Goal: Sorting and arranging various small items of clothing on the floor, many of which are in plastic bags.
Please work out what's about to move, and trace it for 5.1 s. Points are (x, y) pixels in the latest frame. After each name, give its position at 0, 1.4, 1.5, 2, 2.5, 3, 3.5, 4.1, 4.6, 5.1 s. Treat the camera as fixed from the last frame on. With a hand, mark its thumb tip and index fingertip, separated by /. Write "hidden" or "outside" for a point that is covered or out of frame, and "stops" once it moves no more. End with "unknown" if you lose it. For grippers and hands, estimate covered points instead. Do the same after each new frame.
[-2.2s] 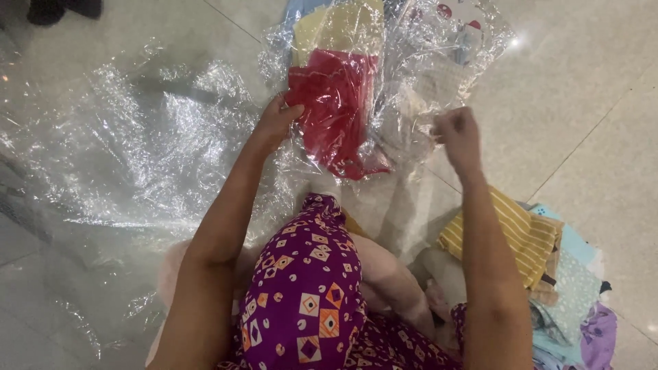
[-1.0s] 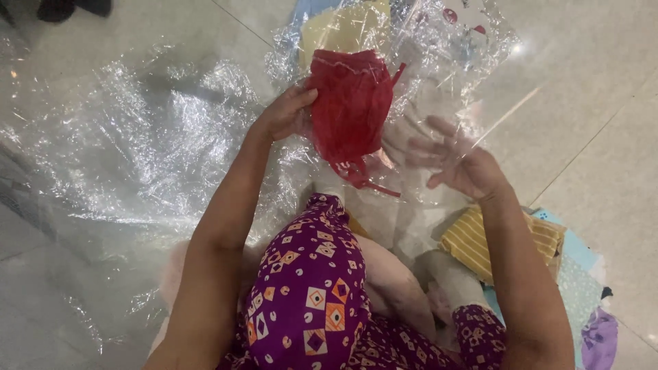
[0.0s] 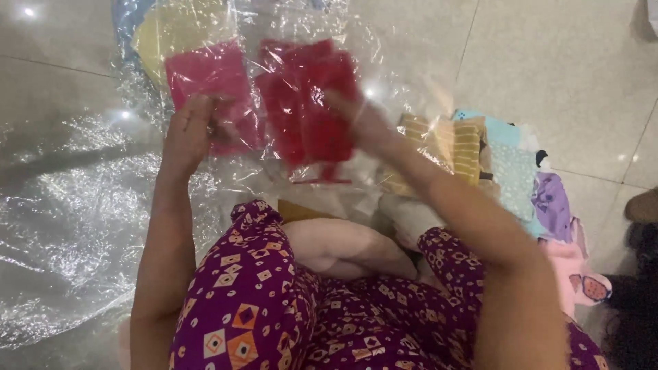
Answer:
red garment with straps: (308, 108) (447, 131) stops
cream checked garment: (312, 67) (312, 67) (312, 67) (312, 67) (308, 69) (279, 55) (230, 129) (220, 131) (237, 130) (260, 125)
clear plastic bag: (308, 118) (145, 234) (150, 229) (140, 198) (126, 227) hidden hidden hidden hidden hidden
clear plastic bag: hidden (249, 111) (249, 111) (249, 111) (289, 81) (236, 74) (231, 126) (244, 125) (257, 132) (311, 140)
left hand: (213, 93)/(233, 104) (157, 208)/(142, 187) (169, 202)/(142, 177) (142, 155)/(131, 158) (131, 196)/(118, 191) (265, 117)/(231, 68) (186, 124)/(202, 120) (179, 127)/(195, 127) (200, 120)/(214, 114) (231, 108)/(225, 106)
right hand: (318, 89)/(322, 90) (180, 207)/(177, 198) (181, 214)/(172, 199) (203, 203)/(193, 198) (302, 91)/(327, 61) (282, 106)/(288, 89) (297, 85)/(309, 59) (316, 96)/(326, 95) (321, 137)/(294, 108) (313, 103)/(282, 116)

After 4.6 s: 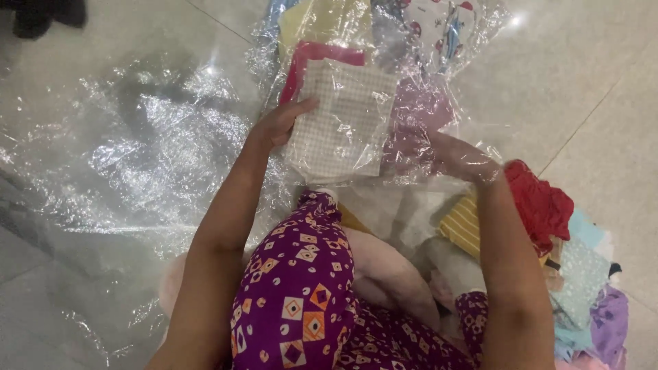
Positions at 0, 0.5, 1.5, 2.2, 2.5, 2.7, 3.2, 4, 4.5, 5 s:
cream checked garment: (341, 120) (374, 125) hidden (555, 272) stops
bright pink garment in clear bag: (314, 60) (314, 60) (314, 60) (314, 60) (316, 93) (320, 96) (348, 115) (356, 127) (328, 125) (338, 124)
clear plastic bag: (380, 128) (424, 155) (341, 120) (210, 166) hidden hidden hidden hidden hidden hidden
left hand: (319, 99)/(326, 99) (360, 98)/(345, 95) (267, 112)/(296, 106) (284, 151)/(291, 132) (293, 105)/(263, 81) (295, 104)/(276, 96) (326, 131)/(311, 117) (326, 117)/(340, 117) (275, 112)/(285, 111) (277, 112)/(290, 114)
right hand: (427, 155)/(411, 120) (418, 122)/(386, 124) (458, 213)/(465, 184) (255, 175)/(258, 163) (269, 185)/(272, 161) (289, 175)/(286, 154) (374, 128)/(389, 121) (338, 131)/(357, 105) (501, 115)/(504, 103) (423, 111)/(449, 109)

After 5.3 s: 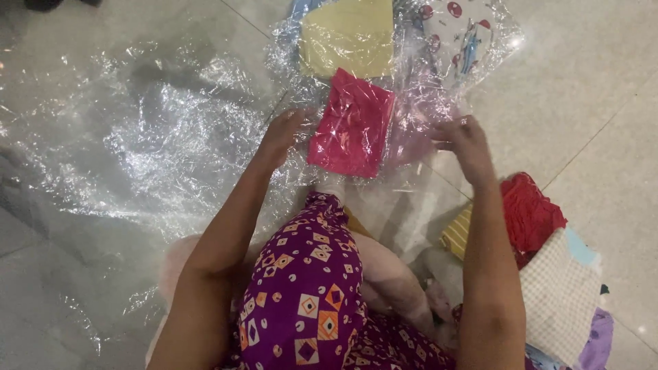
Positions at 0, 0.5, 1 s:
left hand: (301, 112)/(304, 114) (310, 111)/(303, 113) (335, 114)/(336, 119)
right hand: (447, 124)/(453, 131) (418, 149)/(411, 121) (369, 134)/(378, 126)

